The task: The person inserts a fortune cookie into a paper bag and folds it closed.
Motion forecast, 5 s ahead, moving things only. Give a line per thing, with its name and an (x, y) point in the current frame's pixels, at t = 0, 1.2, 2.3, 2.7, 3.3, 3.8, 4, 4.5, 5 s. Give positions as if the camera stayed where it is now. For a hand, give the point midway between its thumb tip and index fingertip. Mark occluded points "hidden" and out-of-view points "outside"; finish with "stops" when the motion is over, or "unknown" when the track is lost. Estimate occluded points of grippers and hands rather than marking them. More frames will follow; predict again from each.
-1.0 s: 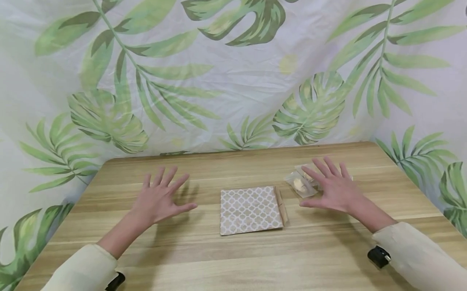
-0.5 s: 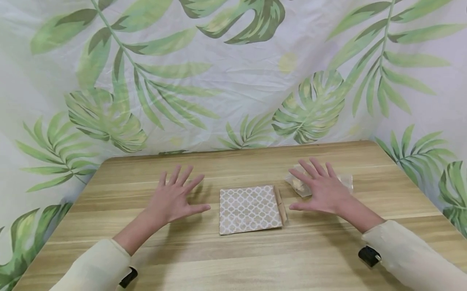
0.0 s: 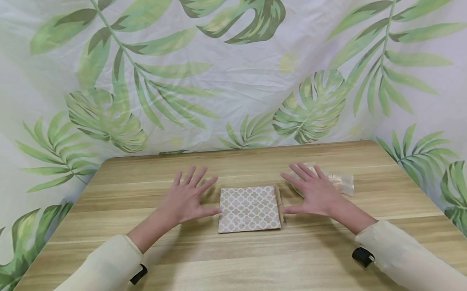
left hand: (210, 193) (226, 208) (223, 208) (224, 208) stops
right hand: (273, 190) (264, 198) (261, 202) (261, 205) (260, 208) (257, 201) stops

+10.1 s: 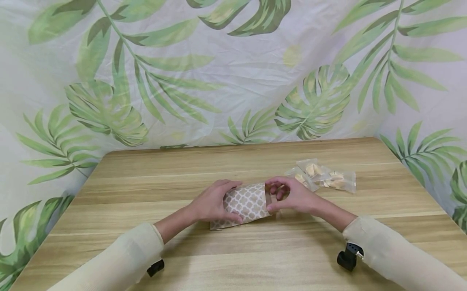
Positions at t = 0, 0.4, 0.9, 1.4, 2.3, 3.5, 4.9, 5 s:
right hand: (258, 195) (258, 195) (257, 196) (257, 195) (273, 186) (299, 169) (304, 170) (305, 171)

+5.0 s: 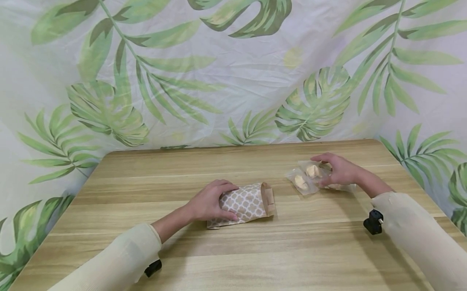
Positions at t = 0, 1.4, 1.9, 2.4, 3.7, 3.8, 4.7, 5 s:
fortune cookie in clear wrapper: (313, 171) (314, 163) (309, 166) (305, 169) (294, 182) (294, 184) (284, 195) (280, 196)
right hand: (305, 172) (305, 164) (302, 167) (297, 170) (286, 182) (285, 184) (275, 194) (272, 195)

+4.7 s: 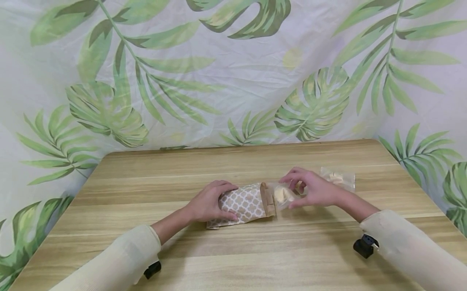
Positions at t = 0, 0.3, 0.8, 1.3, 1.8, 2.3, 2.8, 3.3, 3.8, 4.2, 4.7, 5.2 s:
fortune cookie in clear wrapper: (283, 196) (279, 197) (274, 198) (272, 199) (270, 200) (269, 200) (266, 199) (266, 199) (264, 199) hidden hidden hidden
right hand: (275, 194) (271, 195) (266, 196) (268, 197) (263, 200) (267, 199) (263, 199) (260, 199) (257, 199) (256, 197) (253, 200) (252, 201)

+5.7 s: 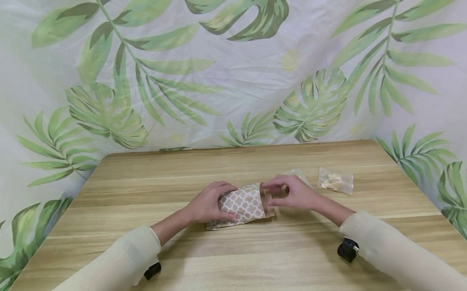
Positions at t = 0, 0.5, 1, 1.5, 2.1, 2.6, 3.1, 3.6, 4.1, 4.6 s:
fortune cookie in clear wrapper: (299, 178) (299, 178) (299, 178) (297, 183) (296, 183) (295, 183) (295, 184) stops
right hand: (257, 194) (270, 189) (281, 182) (288, 179) (290, 181) (289, 183) (290, 184) (290, 186) stops

